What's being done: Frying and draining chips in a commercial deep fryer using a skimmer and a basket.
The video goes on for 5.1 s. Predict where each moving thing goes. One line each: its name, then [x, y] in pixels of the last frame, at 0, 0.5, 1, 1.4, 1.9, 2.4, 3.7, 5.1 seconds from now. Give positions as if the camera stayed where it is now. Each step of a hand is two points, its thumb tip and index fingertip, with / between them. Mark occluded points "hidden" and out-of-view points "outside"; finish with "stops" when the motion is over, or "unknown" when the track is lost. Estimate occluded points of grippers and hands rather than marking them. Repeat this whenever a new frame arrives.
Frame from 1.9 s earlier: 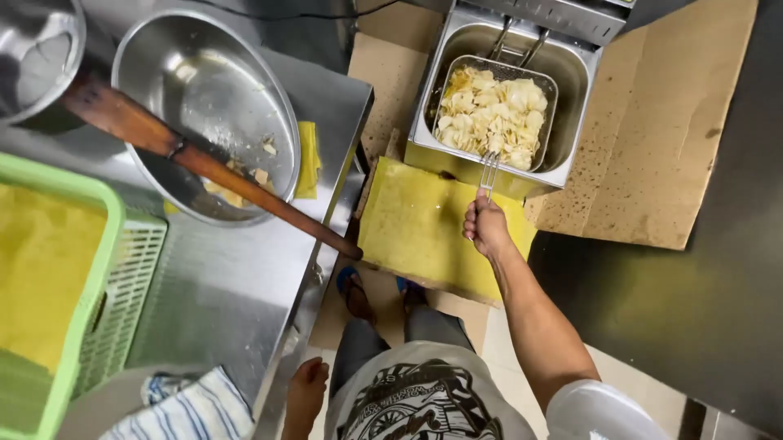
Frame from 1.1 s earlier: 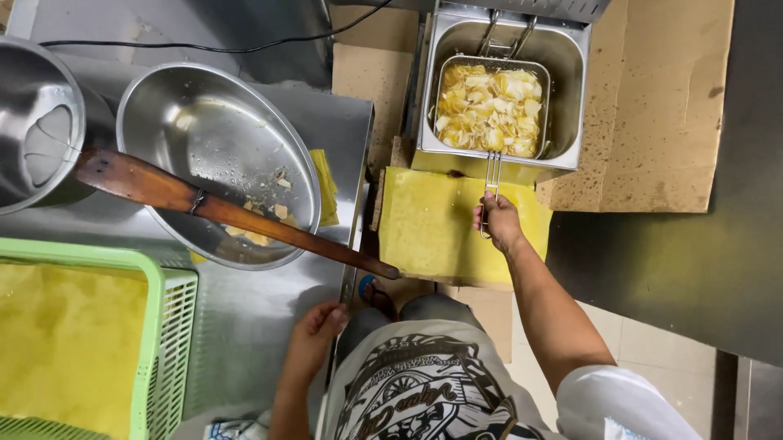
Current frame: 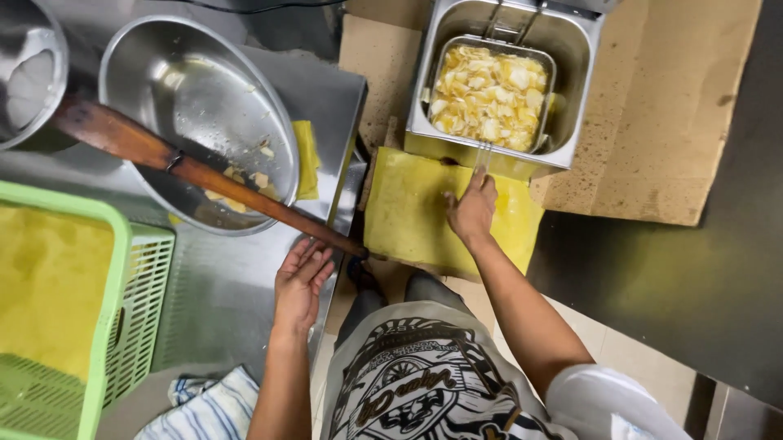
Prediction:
wire fryer basket of chips: [491, 97] [420, 111] [420, 111] [484, 97] [481, 87] [474, 81] [475, 83] [480, 86]
mesh skimmer with long wooden handle: [174, 160] [157, 154] [462, 143] [592, 234] [613, 221] [613, 229] [620, 201] [599, 186]
left hand: [318, 256]/[310, 241] [278, 226]/[285, 228] [414, 222]/[418, 221] [483, 207]/[468, 188] [482, 218]/[470, 196] [470, 226]/[464, 188] stops
right hand: [448, 195]/[482, 169] [286, 247]/[284, 217] [530, 331]/[528, 299] [672, 400]/[689, 360] [699, 390]/[716, 351] [725, 421]/[707, 382] [705, 382]/[722, 344] [644, 346]/[667, 306]

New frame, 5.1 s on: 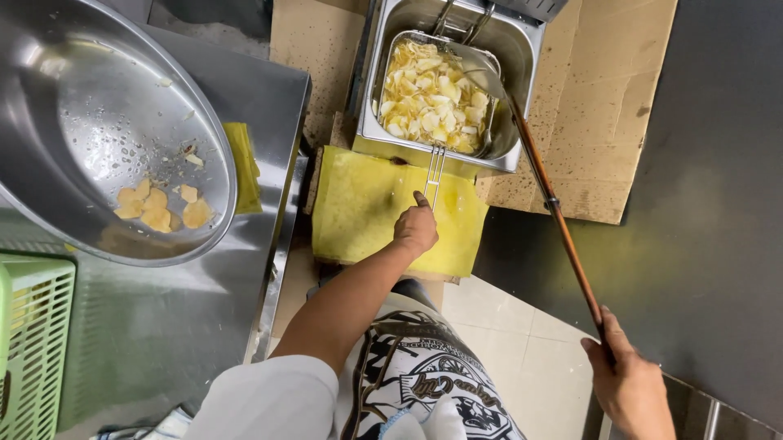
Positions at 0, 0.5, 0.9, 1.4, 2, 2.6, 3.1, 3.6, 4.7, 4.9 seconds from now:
mesh skimmer with long wooden handle: [552, 203] [542, 197] [513, 191] [542, 226] [539, 236] [523, 232] [523, 224] [534, 226] [476, 165] [272, 138]
left hand: [426, 232]/[415, 190] [426, 232]/[415, 191] [426, 231]/[415, 191] [426, 231]/[415, 191] [426, 231]/[415, 192] [427, 231]/[417, 192] [426, 230]/[416, 192] [431, 230]/[417, 226] [376, 247]/[362, 233] [353, 259]/[339, 239]
right hand: [587, 346]/[604, 307] [576, 333]/[591, 297] [558, 326]/[573, 286] [575, 376]/[595, 337] [575, 385]/[590, 343] [579, 370]/[589, 335] [574, 363]/[585, 328] [564, 371]/[584, 332] [521, 301]/[531, 264] [398, 256]/[389, 215]

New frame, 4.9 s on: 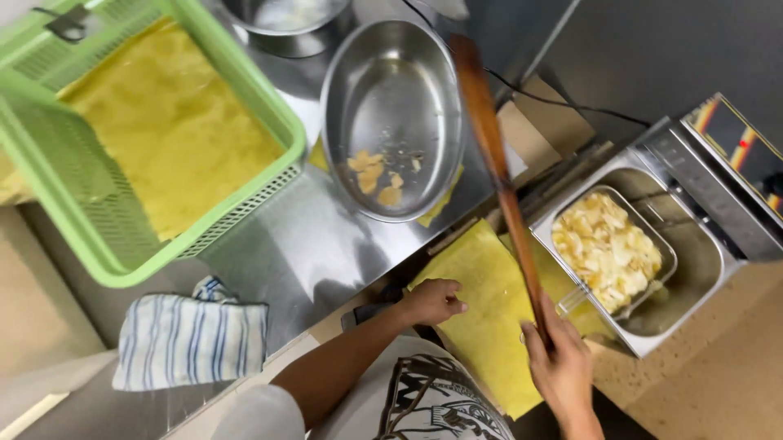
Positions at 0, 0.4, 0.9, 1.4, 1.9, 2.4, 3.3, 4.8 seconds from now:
wire fryer basket of chips: [609, 251] [609, 251] [609, 251] [611, 249] [623, 251] [681, 245] [668, 236] [655, 242]
mesh skimmer with long wooden handle: [504, 186] [364, 101] [329, 107] [309, 120] [307, 129] [307, 131] [311, 133] [311, 139]
left hand: [466, 306]/[460, 285] [406, 301]/[400, 285] [341, 260]/[343, 262] [314, 279]/[297, 261] [321, 288]/[307, 269] [324, 286]/[312, 273] [330, 289]/[314, 275] [352, 252]/[344, 242]
right hand: [525, 327]/[543, 293] [399, 214]/[401, 180] [516, 331]/[509, 329] [556, 312]/[542, 309] [574, 303]/[564, 313] [635, 317]/[619, 323] [651, 283]/[642, 287] [473, 318]/[467, 319]

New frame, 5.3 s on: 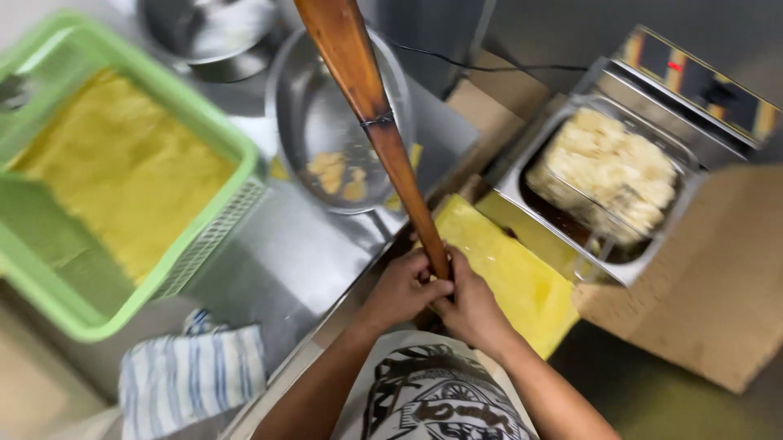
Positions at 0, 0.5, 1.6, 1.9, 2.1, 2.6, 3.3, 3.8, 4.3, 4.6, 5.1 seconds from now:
wire fryer basket of chips: [608, 174] [608, 174] [618, 143] [622, 142] [620, 139] [613, 138] [612, 139] [616, 144] [624, 159] [622, 167] [615, 169]
mesh skimmer with long wooden handle: [378, 120] outside [684, 262] [704, 270] [702, 265] [674, 255] [666, 264] [686, 319] [725, 376] outside [721, 344]
left hand: [455, 285]/[446, 274] [578, 258]/[569, 252] outside [765, 170]/outside [760, 171]/outside [752, 163]/[779, 151] [737, 161]/[767, 149] [727, 172]/[750, 163] [674, 207]/[665, 212] [626, 232]/[625, 235] [614, 252]/[607, 255]
right hand: [424, 295]/[441, 243] [649, 423]/outside [711, 372]/[705, 330] [741, 371]/[737, 355] [767, 356]/[746, 340] [724, 330]/[693, 321] [728, 360]/[713, 370] outside/[675, 404] outside outside outside

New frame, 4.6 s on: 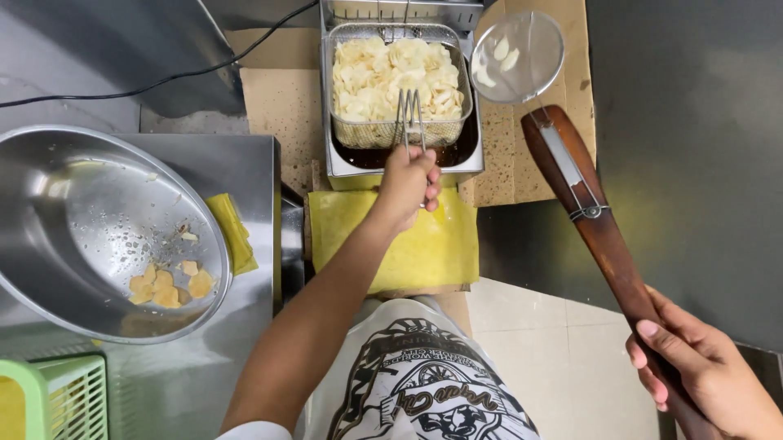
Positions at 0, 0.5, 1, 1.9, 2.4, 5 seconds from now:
mesh skimmer with long wooden handle: [589, 211] [543, 208] [525, 208] [72, 266] [73, 257] [73, 257]
left hand: [431, 156]/[431, 161] [438, 174]/[436, 178] [441, 175]/[427, 188] [249, 335]/[248, 324] [314, 311]/[319, 305] [414, 214]/[421, 219]
right hand: [645, 326]/[622, 281] [576, 322]/[586, 280] [561, 311]/[570, 271] [191, 289]/[155, 275] [446, 252]/[447, 230] [734, 300]/[731, 276]

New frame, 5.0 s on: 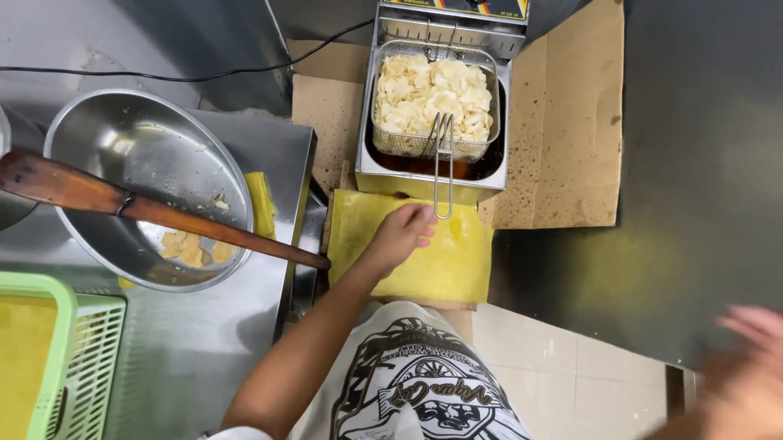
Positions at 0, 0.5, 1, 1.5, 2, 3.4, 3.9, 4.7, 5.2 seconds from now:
wire fryer basket of chips: [434, 101] [438, 98] [453, 65] [465, 71] [455, 68] [450, 77] [450, 91] [459, 67] [472, 113]
left hand: [430, 207]/[436, 216] [419, 157]/[435, 174] [488, 155]/[480, 161] [493, 178]/[484, 179] [492, 196]/[483, 192] [478, 205]/[468, 202] [474, 199]/[467, 197] [470, 197]/[463, 193] [488, 215]/[483, 218]
right hand: [740, 333]/[741, 311] [453, 163]/[436, 160] [470, 141]/[447, 154] [467, 160]/[452, 177] [469, 165]/[457, 180] [466, 192]/[456, 206] [468, 183]/[459, 197] [463, 186]/[454, 197] [484, 203]/[470, 217]

